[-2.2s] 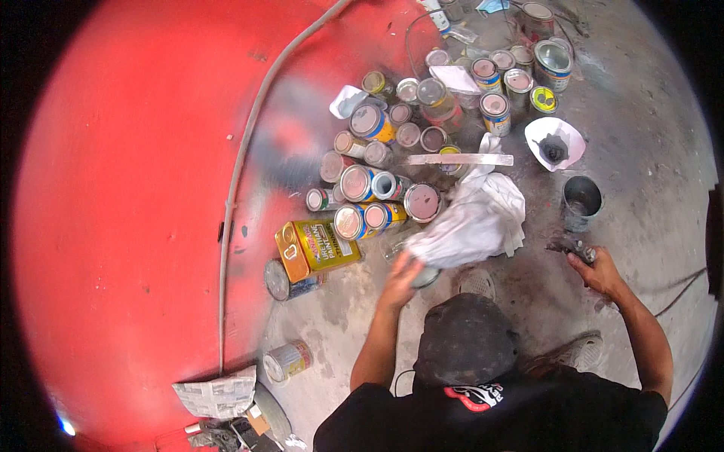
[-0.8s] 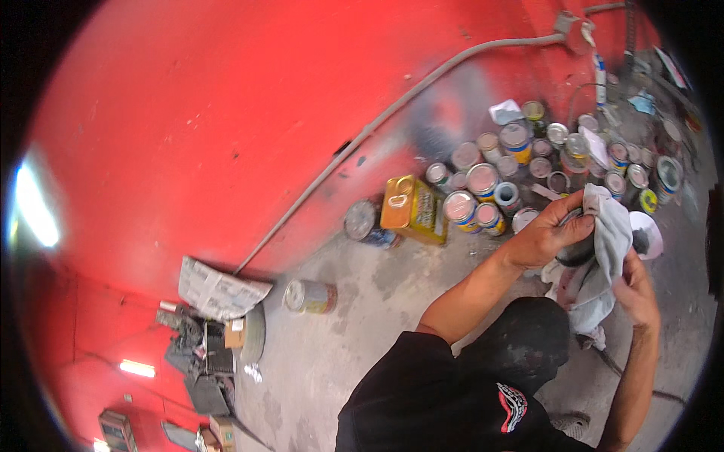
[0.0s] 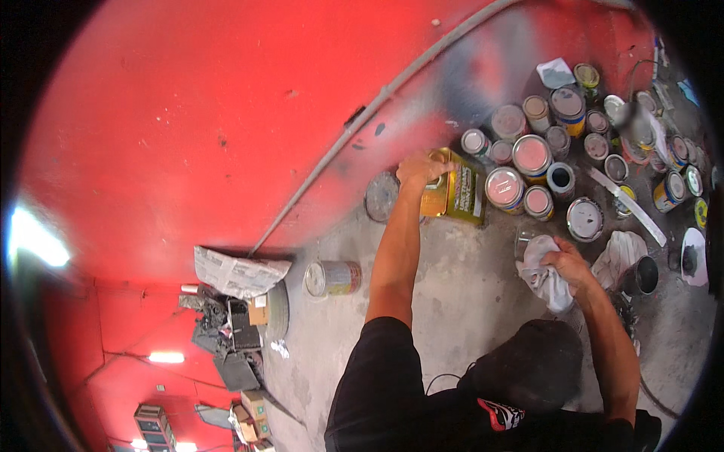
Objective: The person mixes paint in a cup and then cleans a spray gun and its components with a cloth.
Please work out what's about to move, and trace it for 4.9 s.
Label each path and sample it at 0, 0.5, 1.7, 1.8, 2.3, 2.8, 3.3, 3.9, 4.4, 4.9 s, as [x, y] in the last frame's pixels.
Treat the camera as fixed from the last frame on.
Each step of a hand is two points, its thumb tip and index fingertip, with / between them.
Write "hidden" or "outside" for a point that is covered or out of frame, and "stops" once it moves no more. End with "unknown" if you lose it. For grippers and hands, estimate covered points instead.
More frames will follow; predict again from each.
white cloth rag: [545, 273] [495, 291] [502, 319] [500, 318] [485, 245] [661, 207] hidden hidden hidden hidden
round white spray cup lid: [435, 206] [435, 220] [467, 281] [463, 278] [533, 278] [630, 272] hidden hidden hidden hidden
yellow rectangular thinner can: [455, 189] [455, 223] [463, 235] [461, 235] [450, 194] [450, 204] [529, 361] stops
left hand: [455, 171]/[433, 160] [468, 217]/[428, 214] [490, 267]/[455, 272] [488, 263]/[452, 268] [452, 173]/[418, 167] [440, 162]/[426, 151] unknown
right hand: [543, 260]/[538, 244] [493, 288]/[483, 268] [497, 308]/[499, 299] [494, 305]/[492, 297] [475, 241]/[470, 224] [661, 212]/[665, 167] unknown

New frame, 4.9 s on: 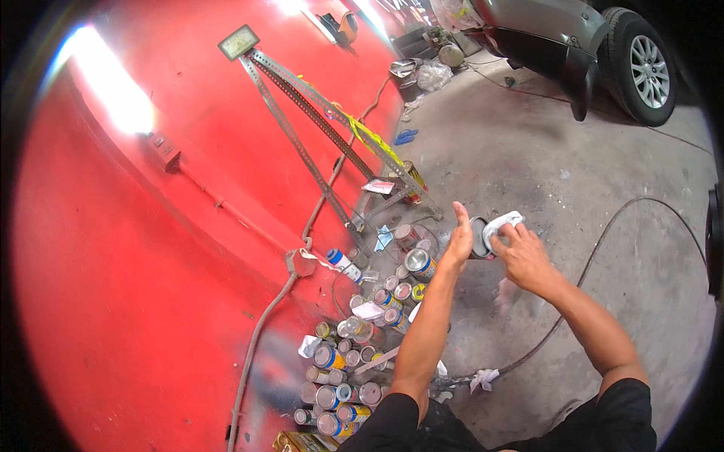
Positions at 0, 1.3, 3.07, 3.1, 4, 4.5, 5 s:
white cloth rag: [505, 231] [506, 257] [508, 288] [508, 292] [492, 172] [479, 212] [545, 270]
round white spray cup lid: [480, 237] [486, 209] hidden hidden hidden hidden [501, 216]
left hand: [453, 205]/[460, 217] [468, 206]/[479, 183] [499, 222]/[483, 184] [499, 219]/[484, 184] [493, 216]/[506, 198] [458, 197]/[468, 177] [494, 206]/[504, 186]
right hand: [508, 261]/[493, 246] [494, 213]/[489, 206] [501, 186]/[497, 173] [500, 186]/[498, 174] [494, 194]/[486, 173] [476, 229]/[475, 204] [535, 176]/[528, 181]

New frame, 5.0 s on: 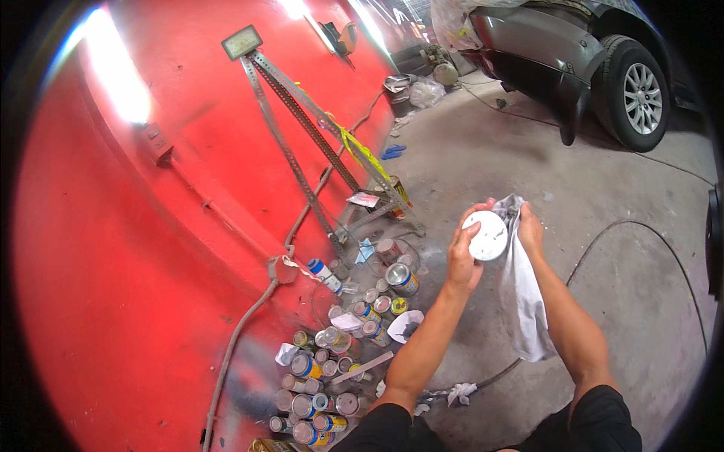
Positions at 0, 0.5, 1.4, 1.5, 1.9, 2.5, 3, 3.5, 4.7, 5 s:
white cloth rag: [524, 288] [499, 291] [514, 304] [521, 307] [491, 280] [472, 252] [506, 282] [466, 233] [466, 238] [476, 272]
round white spray cup lid: [484, 235] hidden hidden hidden [474, 263] [466, 240] [435, 220] hidden [455, 228] [450, 226]
left hand: [478, 225]/[488, 207] [492, 250]/[491, 217] [470, 232]/[475, 241] [470, 234]/[473, 244] [466, 229]/[487, 244] [455, 221]/[472, 227] [436, 217]/[438, 202] [442, 210]/[456, 192] [440, 206]/[448, 206] [472, 216]/[444, 208]
right hand: [519, 199]/[512, 203] [493, 218]/[487, 221] [498, 281]/[485, 278] [496, 279]/[486, 275] [488, 280]/[472, 266] [476, 270]/[470, 261] [500, 216]/[498, 202] [463, 245]/[456, 221] [467, 241]/[465, 225] [490, 215]/[484, 206]

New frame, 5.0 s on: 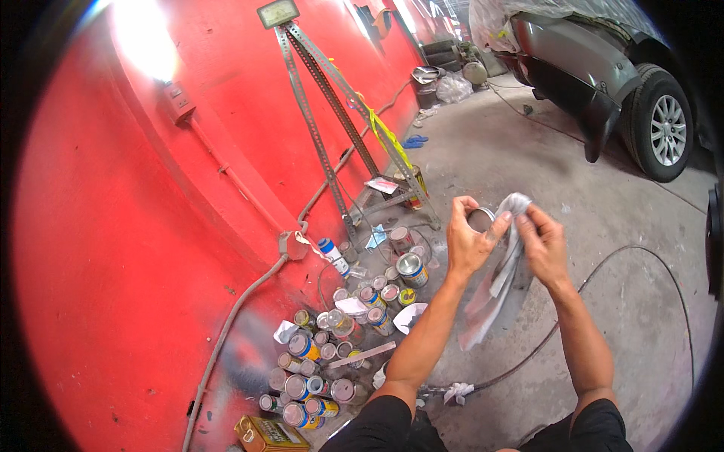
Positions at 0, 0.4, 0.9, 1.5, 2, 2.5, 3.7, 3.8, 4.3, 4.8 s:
white cloth rag: [500, 271] [496, 223] [471, 240] [491, 279] [538, 239] [510, 213] [531, 291] [520, 300] [540, 268] [517, 304]
round white spray cup lid: [480, 221] [472, 223] [441, 207] [464, 225] [500, 230] hidden [509, 234] [504, 228] [534, 224] [497, 219]
left hand: [503, 214]/[475, 203] [481, 212]/[458, 191] [460, 195]/[417, 181] [484, 208]/[447, 205] [512, 219]/[497, 210] [485, 218]/[506, 207] [517, 236]/[517, 206] [504, 226]/[500, 202] [534, 243]/[527, 203] [498, 217]/[505, 205]
right hand: [522, 217]/[516, 207] [492, 231]/[494, 213] [466, 271]/[467, 248] [499, 236]/[497, 224] [557, 198]/[551, 189] [499, 234]/[500, 212] [538, 215]/[527, 221] [525, 218]/[513, 218] [550, 199]/[534, 212] [504, 246]/[495, 247]

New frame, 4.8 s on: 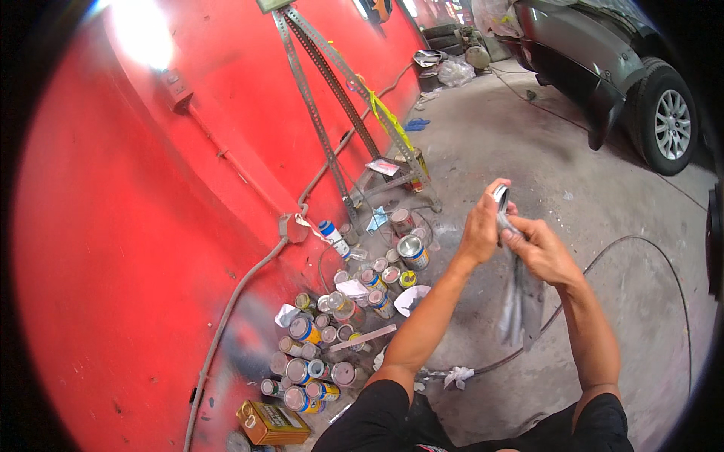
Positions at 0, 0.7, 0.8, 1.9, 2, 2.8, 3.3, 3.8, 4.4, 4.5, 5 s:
white cloth rag: [519, 288] [517, 244] [518, 255] [522, 266] [521, 266] [512, 276] [513, 264] [526, 272] [506, 290] [508, 288] [501, 294]
round white spray cup lid: [500, 201] [504, 205] [501, 205] [503, 212] [504, 214] hidden hidden hidden [502, 217] [502, 218] hidden
left hand: [501, 199]/[508, 187] [487, 217]/[504, 178] [491, 218]/[503, 178] [498, 230]/[507, 184] [501, 228]/[509, 188] [509, 231]/[518, 200] [503, 219]/[515, 203] [503, 213]/[517, 202] [500, 189]/[509, 190] [502, 191]/[508, 193] [508, 204]/[509, 207]
right hand: [507, 229]/[498, 230] [526, 205]/[511, 191] [521, 209]/[506, 194] [516, 215]/[506, 215] [516, 221]/[505, 214] [526, 208]/[533, 196] [522, 209]/[526, 199] [523, 207]/[529, 199] [503, 239]/[515, 214] [504, 239]/[518, 217] [512, 228]/[521, 211]

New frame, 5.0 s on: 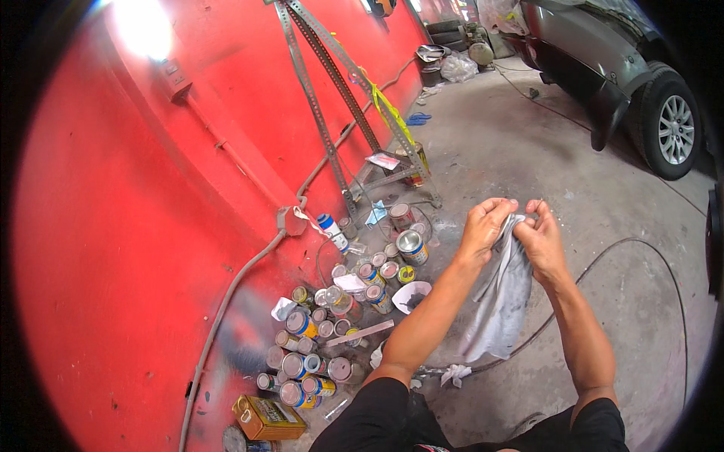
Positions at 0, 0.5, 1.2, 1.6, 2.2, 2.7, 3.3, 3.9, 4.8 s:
white cloth rag: [501, 294] [509, 266] [498, 274] [508, 279] [498, 248] [499, 281] [507, 228] [497, 223] [509, 225]
round white spray cup lid: hidden hidden hidden hidden [496, 211] hidden hidden [479, 194] [492, 215]
left hand: [510, 202]/[512, 205] [512, 209]/[515, 213] [502, 197]/[504, 204] [510, 209]/[509, 207] [489, 182]/[496, 191] [511, 200]/[514, 200] [495, 193]/[498, 181] [465, 178]/[490, 174] [461, 180]/[509, 191]
right hand: [514, 227]/[524, 210] [520, 218]/[528, 209] [499, 238]/[510, 221] [519, 224]/[524, 214] [500, 239]/[510, 221] [522, 215]/[528, 206] [508, 214]/[495, 209] [494, 248]/[490, 227] [516, 230]/[507, 207]

